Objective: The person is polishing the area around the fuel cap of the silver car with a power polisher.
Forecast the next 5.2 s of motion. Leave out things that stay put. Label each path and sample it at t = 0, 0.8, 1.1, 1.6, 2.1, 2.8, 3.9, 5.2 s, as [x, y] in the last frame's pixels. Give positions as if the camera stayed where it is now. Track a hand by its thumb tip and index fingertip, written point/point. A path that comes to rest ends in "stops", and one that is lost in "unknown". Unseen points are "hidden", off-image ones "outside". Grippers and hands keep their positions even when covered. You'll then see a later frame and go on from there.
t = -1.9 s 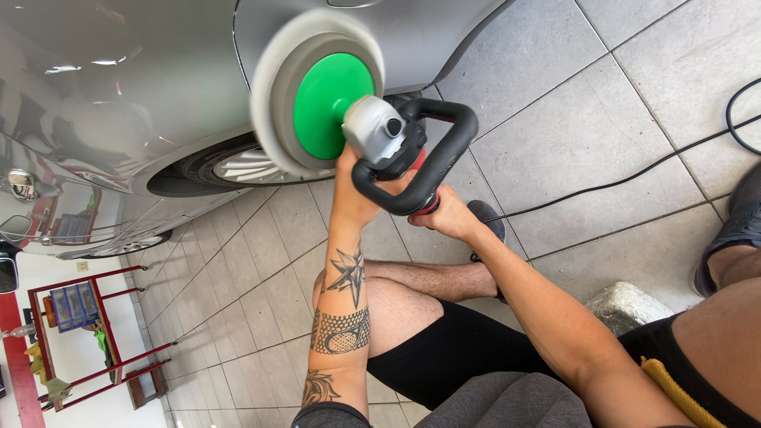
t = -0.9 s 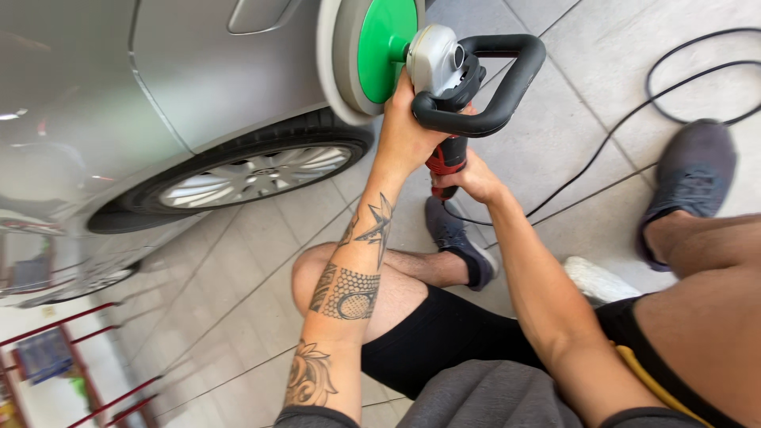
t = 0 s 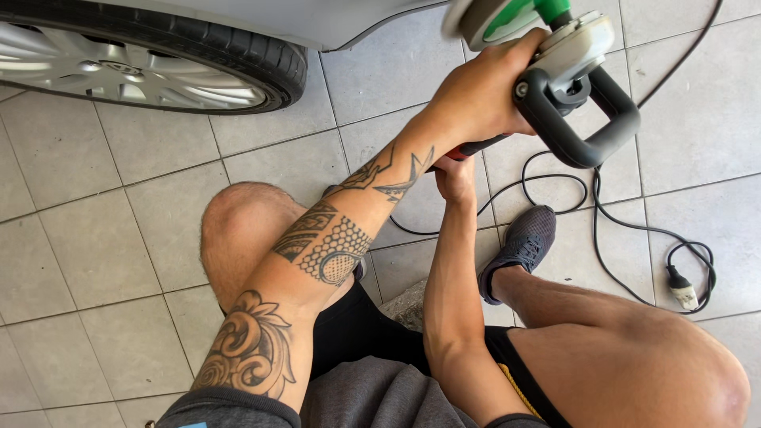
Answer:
power polisher with green pad: [553, 71] [461, 71] [439, 73] [396, 71] [336, 66] [458, 47] [663, 33] [441, 24]
left hand: [539, 132]/[541, 68] [471, 152]/[455, 63] [457, 147]/[440, 72] [418, 148]/[397, 87] [369, 138]/[357, 109] [487, 129]/[477, 47] [695, 106]/[669, 34] [461, 119]/[434, 45]
right hand: [427, 159]/[440, 121] [393, 169]/[406, 162] [393, 172]/[405, 168] [389, 172]/[406, 165] [381, 170]/[406, 162] [442, 139]/[446, 144] [496, 158]/[509, 158] [428, 173]/[452, 179]

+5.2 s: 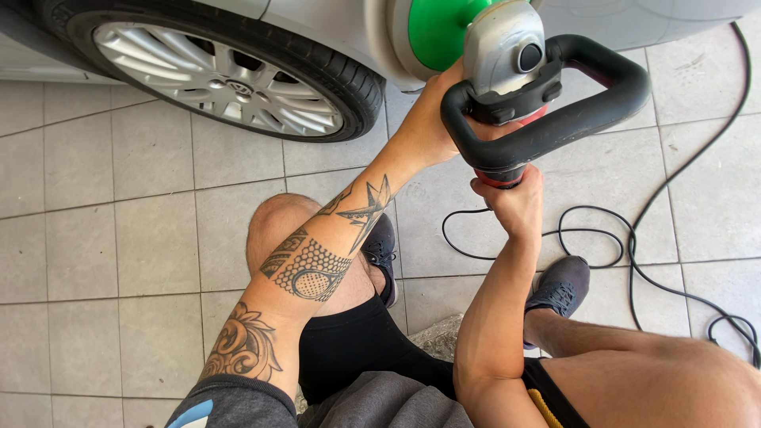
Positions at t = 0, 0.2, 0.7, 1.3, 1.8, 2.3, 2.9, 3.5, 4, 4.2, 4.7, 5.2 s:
power polisher with green pad: [505, 71] [483, 67] [398, 66] [311, 84] [307, 89] [386, 116] [427, 125] [375, 102] [327, 87] [345, 73] [421, 58] [578, 52]
left hand: [519, 131]/[503, 80] [499, 128]/[485, 80] [416, 105]/[410, 75] [345, 128]/[339, 96] [342, 143]/[324, 95] [406, 176]/[390, 126] [444, 181]/[430, 142] [391, 158]/[377, 106] [344, 140]/[331, 99] [359, 124]/[355, 88] [454, 102]/[452, 67] [583, 106]/[588, 61]
right hand: [476, 192]/[497, 197] [465, 190]/[481, 190] [423, 187]/[452, 182] [382, 199]/[394, 189] [329, 217]/[340, 212] [324, 225]/[326, 226] [344, 219]/[353, 208] [341, 215]/[352, 216] [355, 206]/[376, 205] [383, 197]/[403, 195] [455, 189]/[471, 185] [522, 195]/[554, 203]

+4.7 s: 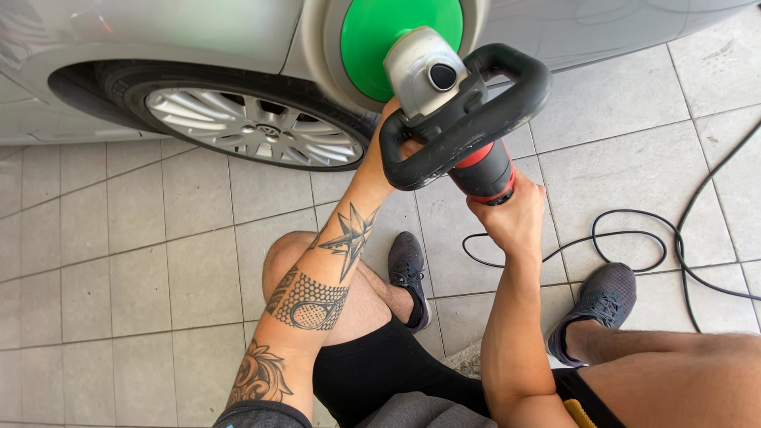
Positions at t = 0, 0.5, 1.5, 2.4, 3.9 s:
power polisher with green pad: [428, 86] [581, 61] [606, 52] [391, 98] [700, 33]
left hand: [462, 123]/[457, 91] [590, 112]/[590, 69] [627, 116]/[617, 46] [439, 139]/[431, 110] [721, 126]/[752, 43]
right hand: [476, 203]/[492, 198] [545, 203]/[580, 208] [536, 197]/[559, 204] [464, 203]/[477, 195] [554, 185]/[567, 187]

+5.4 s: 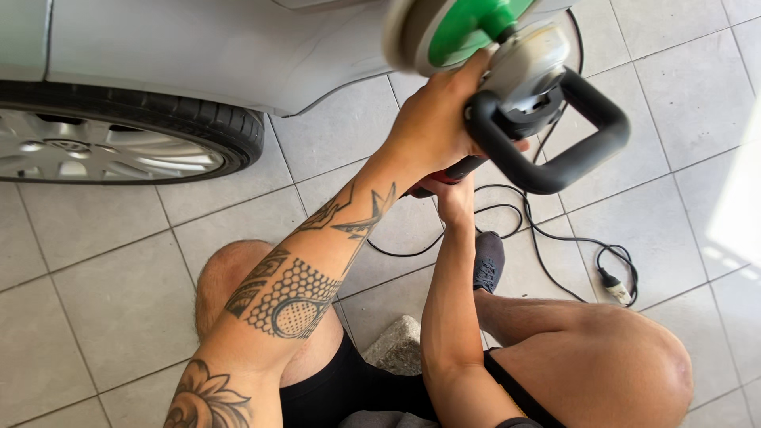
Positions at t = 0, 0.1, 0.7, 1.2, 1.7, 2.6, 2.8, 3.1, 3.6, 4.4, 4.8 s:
power polisher with green pad: [511, 81] [544, 76] [522, 104] [443, 124] [386, 136] [430, 135] [484, 138] [516, 149] [521, 153] [401, 151] [389, 151]
left hand: [519, 154]/[496, 78] [527, 145]/[514, 78] [465, 157]/[451, 104] [377, 172]/[368, 134] [338, 205]/[293, 147] [390, 180]/[372, 140] [438, 181]/[419, 130] [481, 164]/[466, 145] [475, 166]/[462, 144] [389, 190]/[366, 136] [397, 190]/[374, 145]
right hand: [416, 188]/[426, 175] [431, 183]/[445, 157] [425, 172]/[433, 152] [382, 185]/[389, 166] [359, 187]/[378, 155] [371, 183]/[382, 160] [405, 181]/[405, 176] [426, 169]/[420, 165] [395, 188]/[410, 187] [357, 211]/[368, 208] [355, 224]/[367, 223]

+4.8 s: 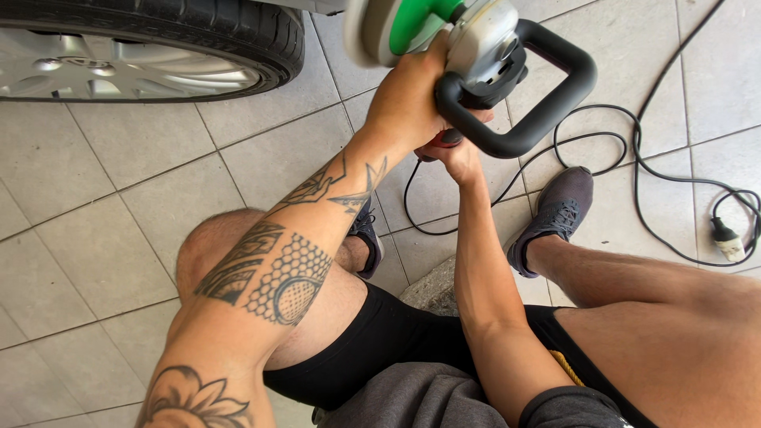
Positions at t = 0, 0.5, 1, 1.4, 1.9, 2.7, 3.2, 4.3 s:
power polisher with green pad: [476, 59] [545, 50] [475, 66] [404, 75] [275, 121] [320, 125] [359, 114] [329, 94]
left hand: [488, 123]/[461, 53] [541, 108]/[531, 48] [488, 132]/[469, 75] [449, 159]/[404, 98] [340, 210]/[288, 128] [358, 209]/[314, 145] [374, 180]/[355, 132] [373, 196]/[345, 102]
right hand: [418, 156]/[433, 156] [438, 150]/[446, 116] [404, 179]/[407, 168] [378, 190]/[385, 181] [311, 197]/[312, 194] [273, 239]/[286, 222] [285, 223]/[293, 209] [306, 211]/[321, 211]

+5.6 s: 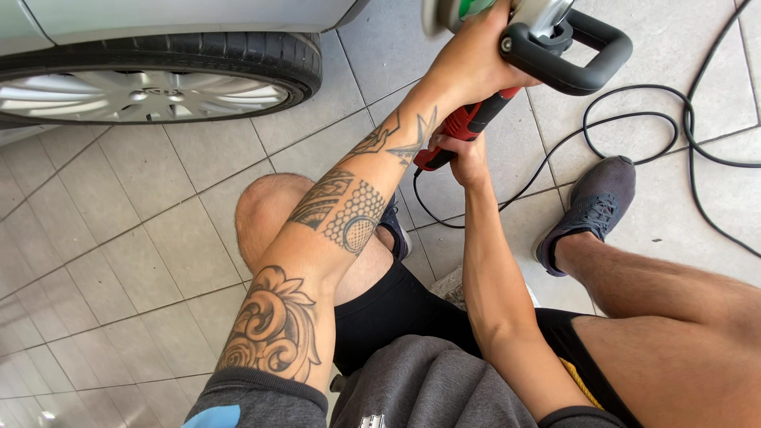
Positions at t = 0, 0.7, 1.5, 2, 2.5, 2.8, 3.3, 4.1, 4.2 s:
power polisher with green pad: [523, 48] [442, 62] [498, 29] outside outside outside outside [408, 26] [384, 32]
left hand: [543, 83]/[530, 29] [472, 111]/[449, 62] [524, 89]/[502, 29] [643, 43]/outside [694, 13]/outside [585, 46]/outside [511, 80]/outside [427, 117]/[396, 37] [409, 120]/[376, 56]
right hand: [434, 150]/[437, 144] [417, 182]/[419, 177] [453, 164]/[457, 157] [481, 122]/[492, 93] [494, 93]/[504, 67] [461, 103]/[478, 69] [425, 107]/[448, 82] [413, 134]/[433, 128] [408, 138]/[426, 123]

